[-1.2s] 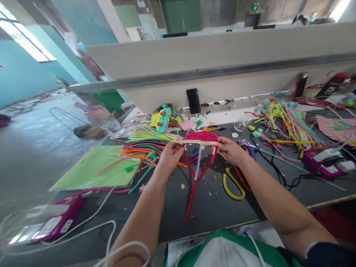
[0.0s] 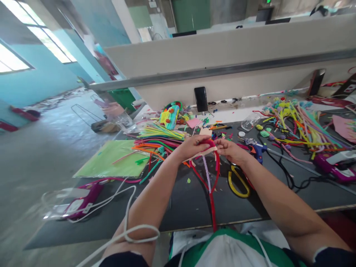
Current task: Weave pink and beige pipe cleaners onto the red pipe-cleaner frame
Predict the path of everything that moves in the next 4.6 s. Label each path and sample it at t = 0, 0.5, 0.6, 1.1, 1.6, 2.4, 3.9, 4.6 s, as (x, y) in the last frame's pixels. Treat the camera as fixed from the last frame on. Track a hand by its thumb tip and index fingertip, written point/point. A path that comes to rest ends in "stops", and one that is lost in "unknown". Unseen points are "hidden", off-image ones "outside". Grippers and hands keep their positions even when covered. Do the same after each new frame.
left hand: (209, 146)/(211, 139) (214, 152)/(212, 151) (214, 151)/(213, 151) (214, 149)/(211, 149) (213, 150)/(208, 150) (210, 147)/(210, 143) (208, 154)/(206, 155) (202, 151)/(202, 149)
right hand: (217, 152)/(213, 144) (217, 154)/(217, 153) (217, 155)/(216, 154) (217, 148)/(215, 146) (214, 153)/(213, 148) (215, 151)/(218, 145) (214, 153)/(218, 145) unknown

